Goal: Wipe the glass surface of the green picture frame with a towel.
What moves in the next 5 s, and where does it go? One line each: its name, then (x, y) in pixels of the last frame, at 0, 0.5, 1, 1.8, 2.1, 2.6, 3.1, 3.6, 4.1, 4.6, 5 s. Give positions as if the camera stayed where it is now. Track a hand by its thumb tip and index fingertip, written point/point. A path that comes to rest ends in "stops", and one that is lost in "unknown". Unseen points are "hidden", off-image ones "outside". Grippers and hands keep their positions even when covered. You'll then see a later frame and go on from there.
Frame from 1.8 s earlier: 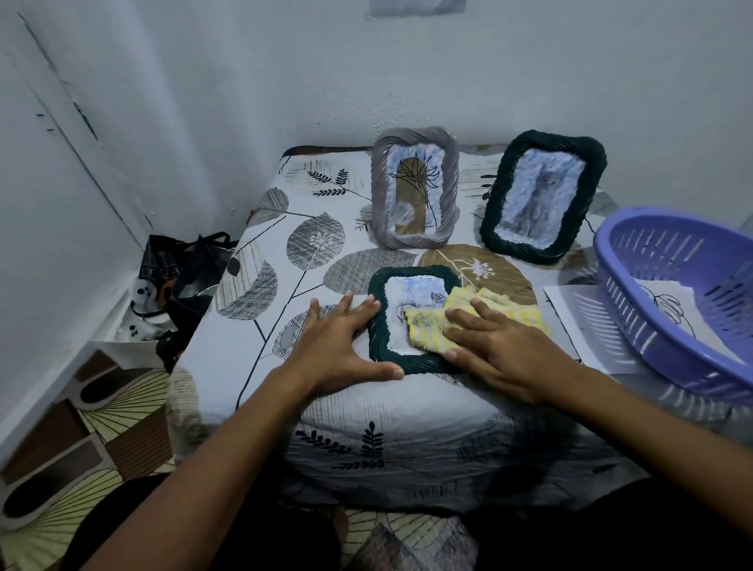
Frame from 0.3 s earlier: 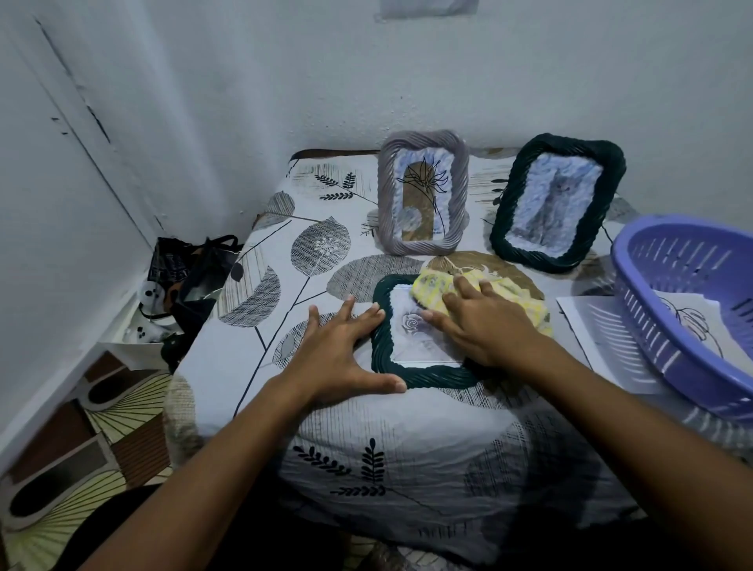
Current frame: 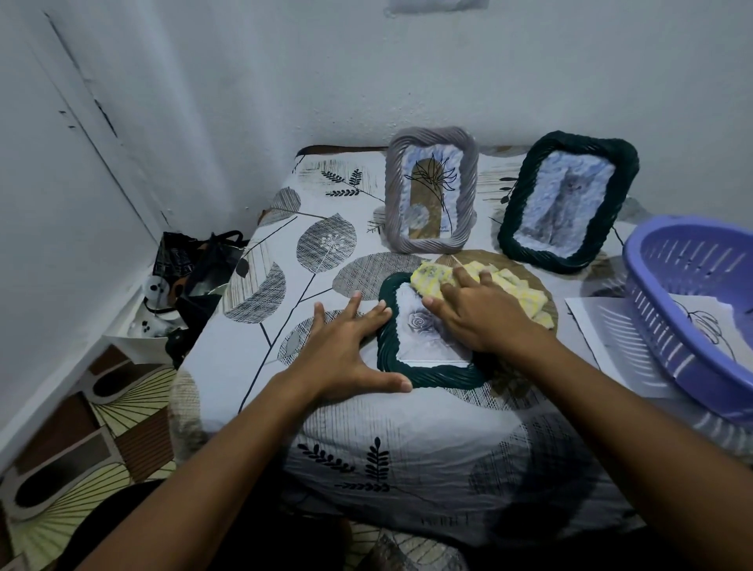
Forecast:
yellow striped towel: (480, 288) (455, 279) (476, 284) (446, 287) (447, 287) (446, 313) (444, 311) (449, 293) (449, 310) (450, 324) (448, 336)
left hand: (415, 382)/(394, 298) (417, 385)/(392, 299) (414, 384)/(391, 300) (413, 386)/(397, 302) (408, 388)/(393, 303) (407, 386)/(386, 306) (408, 389)/(395, 313) (404, 384)/(385, 300) (397, 383)/(389, 306) (392, 386)/(390, 310) (385, 412)/(384, 309)
right hand: (426, 299)/(444, 291) (392, 294)/(402, 282) (432, 301)/(446, 291) (392, 314)/(398, 291) (396, 315)/(398, 296) (401, 343)/(396, 328) (403, 330)/(396, 320) (398, 312)/(398, 300) (404, 334)/(399, 318) (407, 347)/(399, 333) (410, 367)/(399, 350)

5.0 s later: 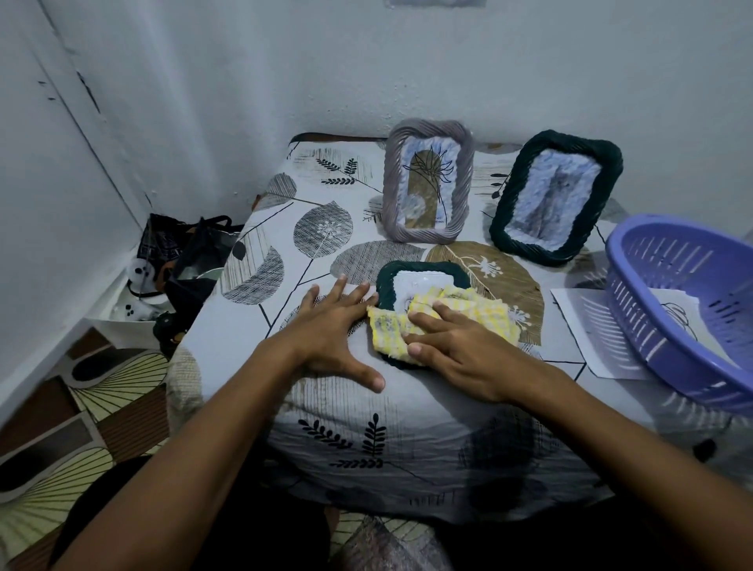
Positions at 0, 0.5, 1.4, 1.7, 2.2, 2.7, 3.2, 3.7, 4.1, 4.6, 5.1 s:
yellow striped towel: (445, 319) (442, 321) (440, 308) (453, 323) (477, 327) (474, 279) (487, 315) (483, 289) (481, 279) (445, 272) (450, 274)
left hand: (384, 389)/(381, 294) (383, 393)/(379, 290) (385, 388)/(385, 296) (386, 388)/(380, 290) (402, 357)/(382, 289) stops
right hand: (409, 347)/(396, 333) (401, 353)/(390, 344) (402, 330)/(394, 323) (428, 341)/(418, 337) (460, 346)/(443, 341) (440, 290)/(438, 290) (453, 340)/(449, 339) (439, 305)/(443, 295) (426, 287)/(443, 284) (386, 294)/(396, 280) (392, 300)/(407, 271)

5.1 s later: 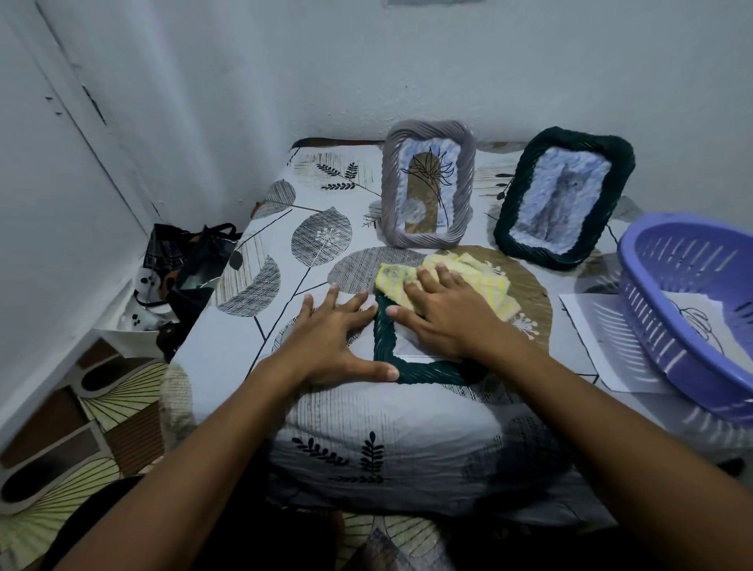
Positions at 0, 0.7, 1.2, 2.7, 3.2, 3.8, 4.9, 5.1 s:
yellow striped towel: (451, 281) (447, 283) (467, 297) (447, 321) (450, 289) (478, 328) (461, 289) (465, 320)
right hand: (390, 310)/(407, 278) (389, 316)/(399, 285) (417, 327)/(427, 291) (395, 361)/(399, 319) (393, 315)/(404, 285) (459, 361)/(439, 328) (401, 309)/(416, 280) (423, 357)/(421, 315)

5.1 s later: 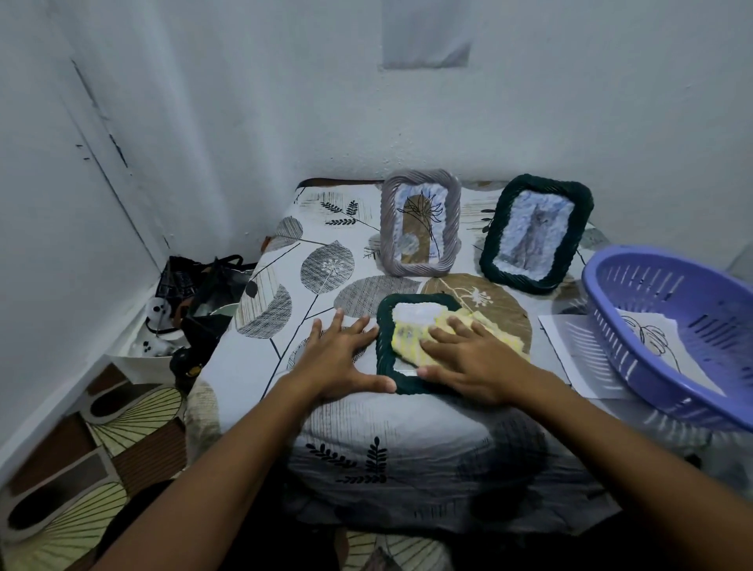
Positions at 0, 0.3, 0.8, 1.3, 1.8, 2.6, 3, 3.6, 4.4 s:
yellow striped towel: (453, 337) (446, 345) (414, 316) (280, 334) (292, 337) (280, 332) stops
green picture frame with rose drawing: (421, 344) (424, 345) (423, 353) (423, 353) (423, 353) (428, 337) (396, 273) (299, 219) (295, 229)
left hand: (397, 387)/(380, 321) (398, 387)/(379, 321) (364, 305)/(365, 300) (271, 324)/(263, 303) (291, 304)/(272, 285) (401, 317)/(393, 305) (346, 261)/(350, 260) (265, 213)/(280, 207) (264, 226)/(277, 219)
right hand: (419, 369)/(417, 335) (460, 382)/(447, 355) (434, 307)/(418, 273) (304, 325)/(316, 324) (359, 303)/(372, 320) (458, 324)/(462, 331) (435, 272)/(433, 259) (357, 243)/(346, 231) (348, 270)/(340, 245)

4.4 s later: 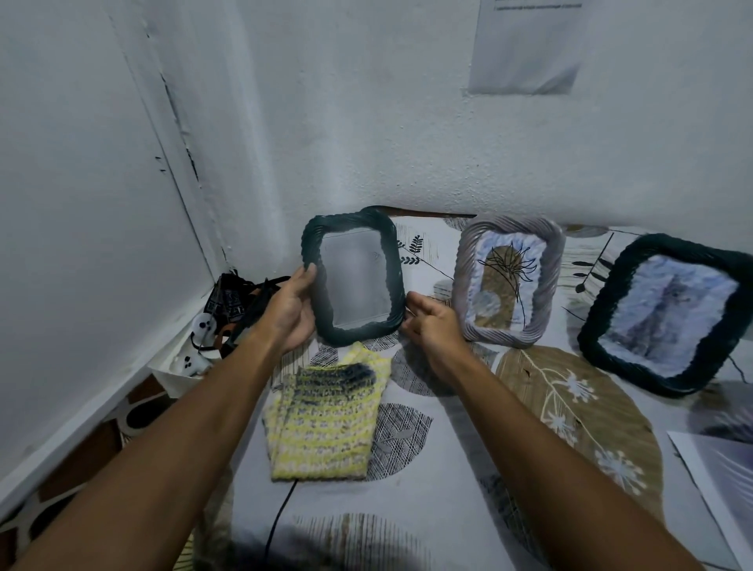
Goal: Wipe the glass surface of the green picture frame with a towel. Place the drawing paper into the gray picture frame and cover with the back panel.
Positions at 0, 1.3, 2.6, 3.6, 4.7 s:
gray picture frame: (507, 280) (507, 280) (511, 279) (531, 404) (540, 378)
left hand: (319, 267)/(334, 258) (326, 275)/(340, 268) (489, 285)/(446, 262) (446, 406)/(444, 384) (507, 373)/(506, 370)
right hand: (410, 329)/(402, 296) (414, 337)/(406, 301) (543, 313)/(539, 289) (597, 438)/(597, 420) (541, 422)/(541, 385)

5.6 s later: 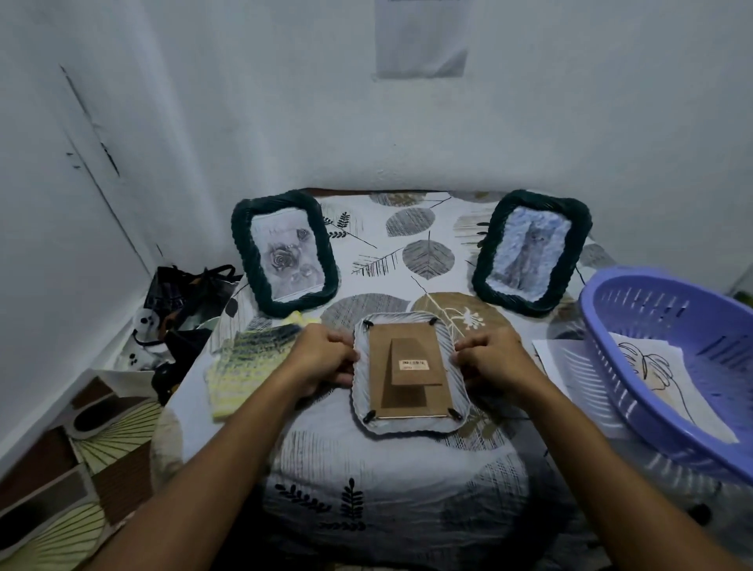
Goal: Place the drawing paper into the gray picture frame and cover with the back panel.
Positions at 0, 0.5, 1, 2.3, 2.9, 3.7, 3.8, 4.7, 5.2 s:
left hand: (352, 359)/(358, 354) (381, 330)/(357, 355) (401, 370)/(355, 361) (367, 322)/(365, 332) (380, 351)/(355, 333) (375, 404)/(355, 362) (373, 404)/(355, 364) (367, 403)/(353, 366) (360, 353)/(357, 340)
right hand: (456, 359)/(452, 356) (438, 337)/(447, 355) (419, 367)/(447, 358) (432, 317)/(437, 326) (432, 345)/(449, 349) (436, 408)/(447, 378) (437, 406)/(447, 374) (448, 401)/(450, 367) (445, 364)/(446, 351)

